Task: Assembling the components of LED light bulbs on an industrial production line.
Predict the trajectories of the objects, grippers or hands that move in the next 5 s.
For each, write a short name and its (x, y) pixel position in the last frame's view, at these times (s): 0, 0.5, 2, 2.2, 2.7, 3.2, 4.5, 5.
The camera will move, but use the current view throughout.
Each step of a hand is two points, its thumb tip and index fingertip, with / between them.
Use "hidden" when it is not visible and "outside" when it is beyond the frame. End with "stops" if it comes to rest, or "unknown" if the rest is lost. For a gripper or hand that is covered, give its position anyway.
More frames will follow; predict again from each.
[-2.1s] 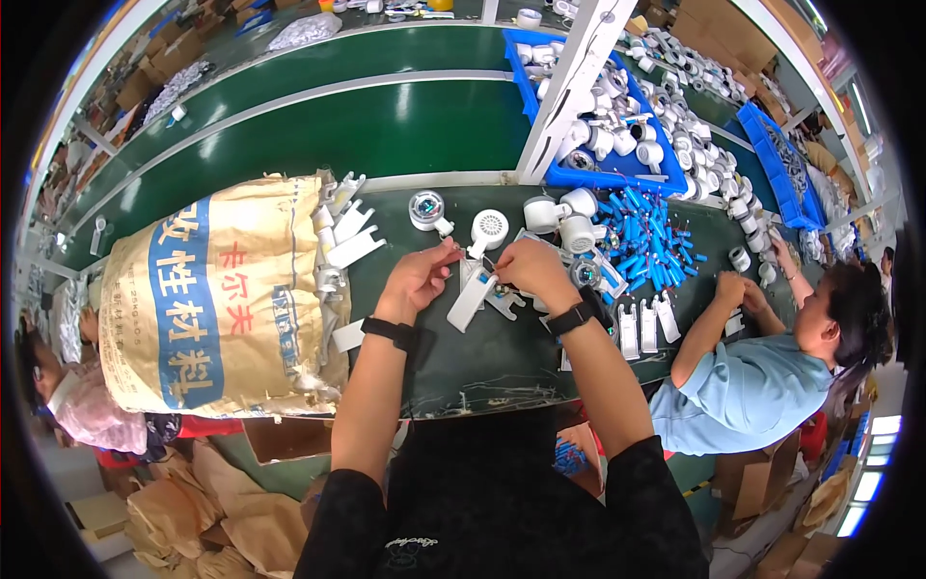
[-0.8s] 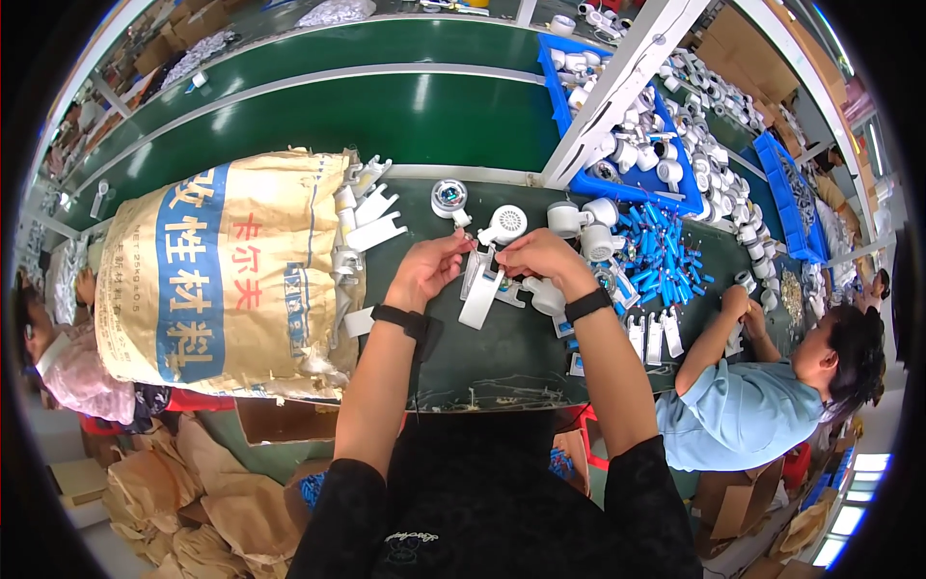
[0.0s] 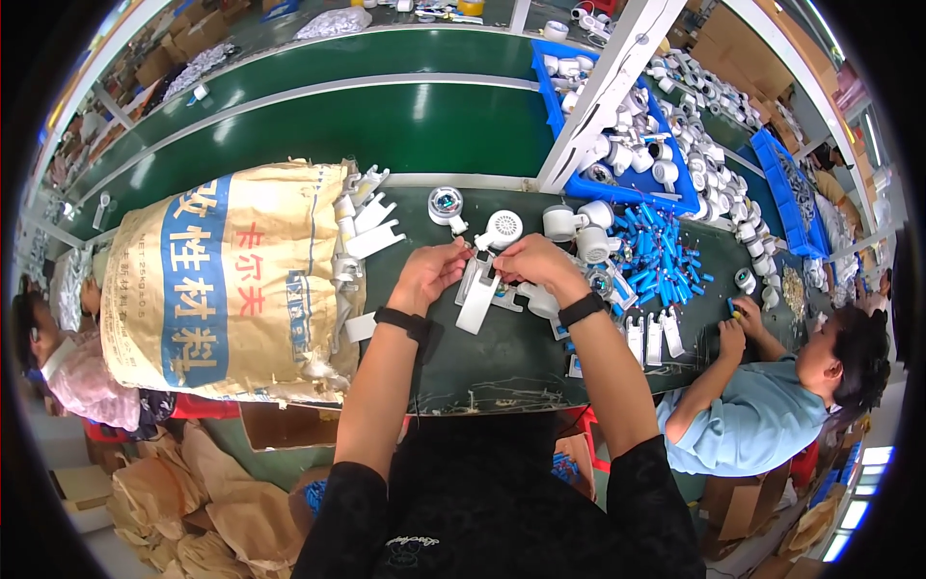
white round housing with wired battery handle: (446, 206) (446, 205) (458, 145) (415, 110) (425, 69) (373, 62) stops
white grille housing with wired battery handle: (503, 229) (506, 227) (499, 170) (453, 113) (473, 76) (419, 67) stops
white round housing with wired battery handle: (543, 303) (543, 303) (543, 303) (473, 192) (487, 120) (496, 128) (504, 79) (516, 58)
left hand: (461, 240)/(465, 247) (461, 240)/(464, 247) (460, 175)/(459, 189) (416, 145)/(417, 158) (439, 123)/(429, 118) (447, 175)/(434, 147) (420, 151)/(435, 141) (433, 138)/(442, 143)
right hand: (493, 262)/(497, 269) (494, 263)/(496, 269) (467, 207)/(478, 199) (419, 162)/(429, 153) (521, 147)/(518, 142) (475, 164)/(488, 155) (477, 119)/(474, 124) (477, 107)/(468, 109)

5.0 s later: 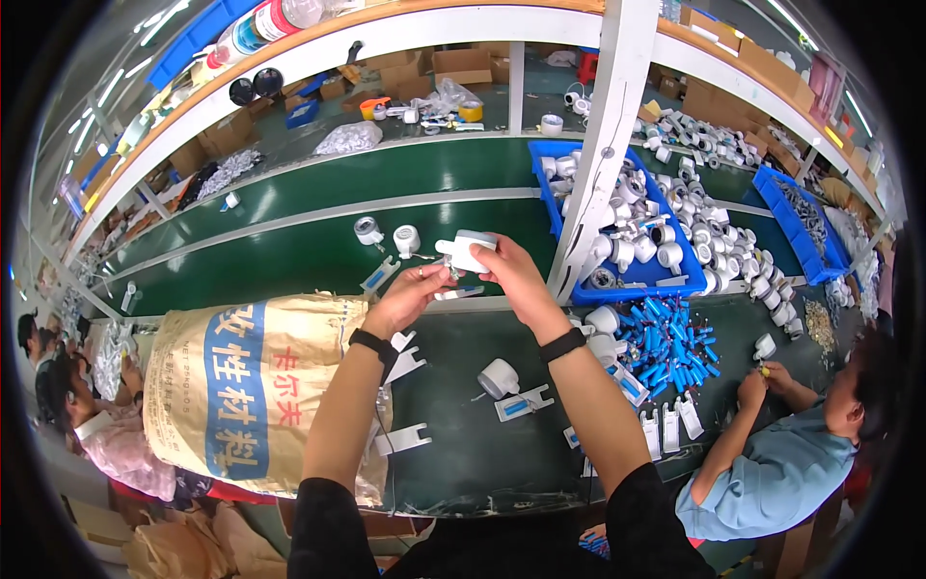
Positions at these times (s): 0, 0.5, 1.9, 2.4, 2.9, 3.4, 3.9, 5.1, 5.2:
white round housing with wired battery handle: (472, 250) (487, 229) (481, 249) (477, 257) (415, 303) stops
white round housing with wired battery handle: (498, 378) (498, 378) (498, 378) (498, 378) (488, 362) (490, 348) (482, 349) (466, 344) (466, 344)
left hand: (444, 270)/(454, 273) (465, 241)/(461, 244) (451, 259)/(444, 260) (439, 265)/(433, 242) (510, 349)/(478, 348) (505, 312)/(469, 320) (500, 365)/(499, 378) stops
right hand: (477, 244)/(472, 241) (477, 242)/(496, 224) (600, 336)/(602, 320) (586, 350)/(586, 324) (510, 390)/(511, 383) (518, 377)/(519, 367) (509, 381)/(508, 369) (514, 371)/(521, 372) (513, 370)/(518, 372)

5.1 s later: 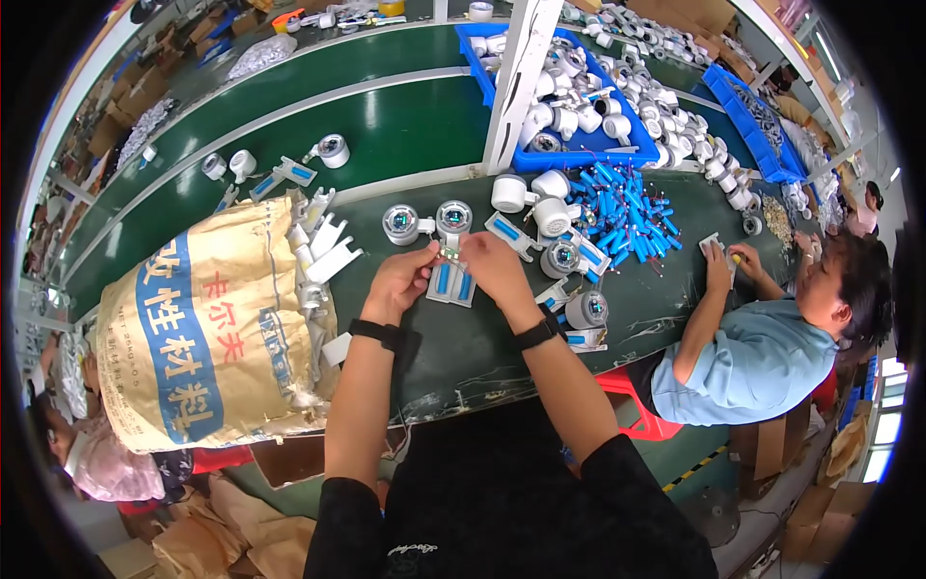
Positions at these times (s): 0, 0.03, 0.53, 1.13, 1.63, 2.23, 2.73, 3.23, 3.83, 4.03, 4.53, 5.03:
white round housing with wired battery handle: (401, 223) (401, 223) (399, 221) (400, 216) (402, 215) (412, 214) (411, 219) (405, 225) (392, 166) (368, 124) (331, 125) (331, 125)
white round housing with wired battery handle: (454, 219) (454, 219) (454, 218) (455, 218) (457, 217) (462, 218) (458, 215) (457, 217) (434, 172) (404, 138) (375, 103) (375, 103)
white round housing with wired battery handle: (508, 193) (508, 193) (508, 193) (508, 193) (508, 193) (508, 193) (508, 193) (508, 193) (508, 193) (508, 193) (508, 193) (465, 190)
white round housing with wired battery handle: (551, 216) (551, 216) (551, 216) (551, 216) (551, 216) (551, 216) (551, 216) (551, 216) (551, 216) (551, 216) (539, 218) (526, 221)
left hand: (433, 243)/(438, 254) (434, 243)/(438, 254) (435, 243)/(438, 254) (435, 243)/(437, 254) (435, 247)/(437, 258) (412, 250)/(383, 231) (412, 244)/(404, 197) (413, 242)/(405, 196) (394, 190)/(387, 161) (374, 158)/(364, 137) (461, 163)/(439, 167) (473, 213)/(449, 180)
right hand: (459, 248)/(466, 250) (457, 247)/(463, 250) (447, 266)/(459, 245) (449, 270)/(448, 255) (460, 256)/(466, 242) (457, 252)/(467, 246) (453, 246)/(462, 240) (453, 244)/(463, 240) (424, 193)/(438, 184) (402, 155)/(411, 145) (524, 206)/(526, 190) (527, 248)/(537, 209)

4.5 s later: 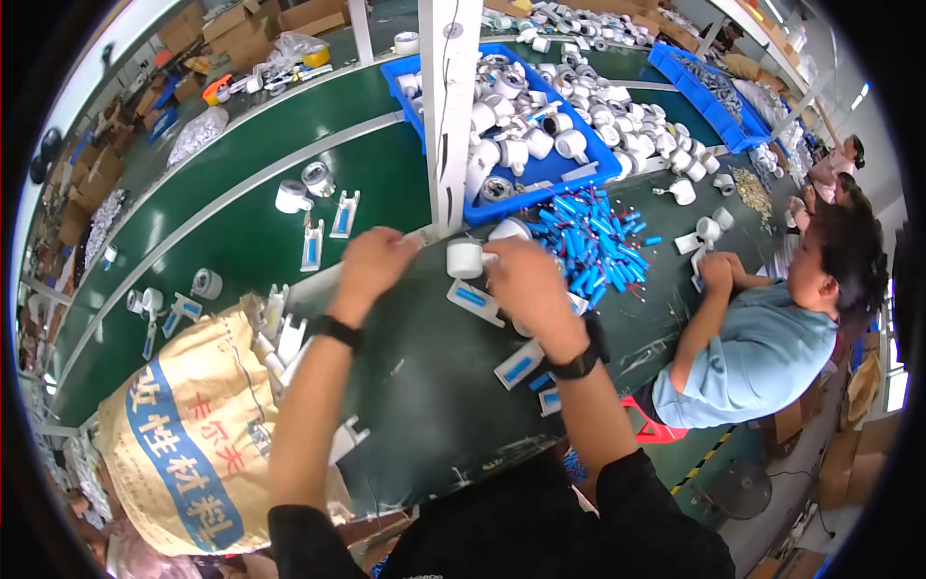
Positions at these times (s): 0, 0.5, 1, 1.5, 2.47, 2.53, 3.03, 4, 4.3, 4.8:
white round housing with wired battery handle: (464, 259) (423, 274) (361, 311) (360, 309) (346, 322) (346, 322) (348, 322) (344, 326) (344, 330) (342, 335)
white round housing with wired battery handle: (509, 291) (495, 302) (443, 404) (451, 410) (453, 421) (453, 421) (452, 424) (448, 431) (449, 435) (449, 440)
left hand: (413, 236)/(393, 241) (435, 291)/(404, 257) (363, 324)/(336, 299) (407, 313)/(398, 325) (376, 313)/(385, 309) (378, 313)/(388, 310) (385, 316)/(393, 314) (391, 326)/(396, 319) stops
right hand: (487, 275)/(487, 255) (498, 320)/(501, 280) (453, 414)/(445, 380) (452, 359)/(468, 341) (455, 363)/(447, 347) (455, 363)/(447, 346) (454, 368)/(446, 349) (448, 367)/(437, 357) stops

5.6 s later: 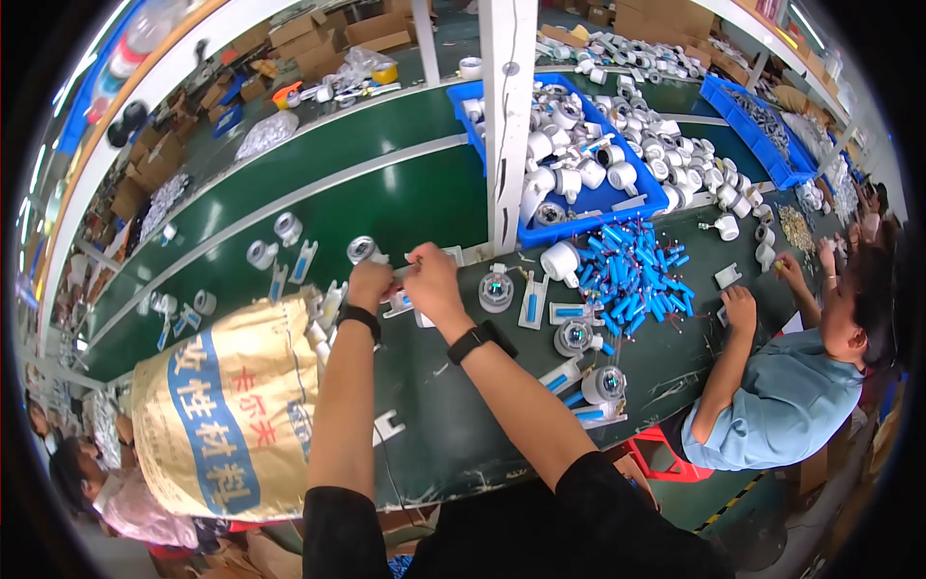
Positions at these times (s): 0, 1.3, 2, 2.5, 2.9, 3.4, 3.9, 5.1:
white round housing with wired battery handle: (363, 252) (274, 272) stops
white round housing with wired battery handle: (425, 314) (370, 276) stops
white round housing with wired battery handle: (496, 291) (424, 345) (405, 331) (399, 333) (408, 334) stops
white round housing with wired battery handle: (573, 339) (533, 346) (530, 359) (514, 367) stops
left hand: (389, 267)/(385, 279) (408, 355)/(430, 317) (456, 334)/(457, 341) (439, 342)/(450, 334) (449, 341)/(455, 346) (440, 351)/(447, 347) stops
right hand: (414, 269)/(415, 259) (533, 362)/(540, 324) (555, 382)/(564, 339) (538, 379)/(536, 357) (548, 384)/(550, 356) (564, 391)/(565, 374) stops

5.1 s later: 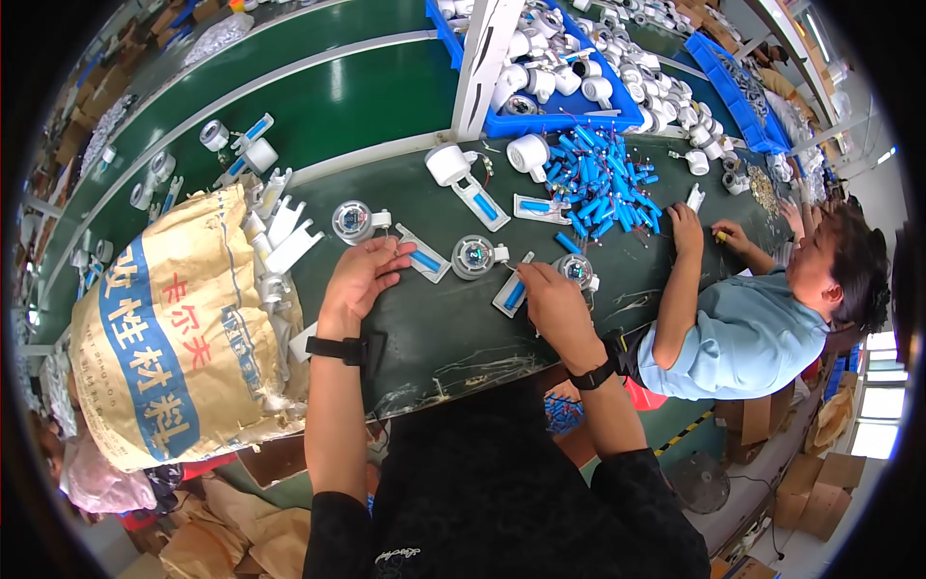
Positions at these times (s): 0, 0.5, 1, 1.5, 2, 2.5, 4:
white round housing with wired battery handle: (352, 221) (353, 222) (353, 223) (348, 223) (358, 217) (352, 222) (277, 108)
white round housing with wired battery handle: (472, 258) (472, 258) (472, 257) (465, 258) (475, 254) (463, 255) (396, 236)
left hand: (393, 241)/(400, 241) (393, 240)/(400, 241) (391, 241)/(397, 241) (379, 243)/(384, 241) (379, 239)/(384, 234) (367, 236)/(340, 198) (412, 255)/(380, 227)

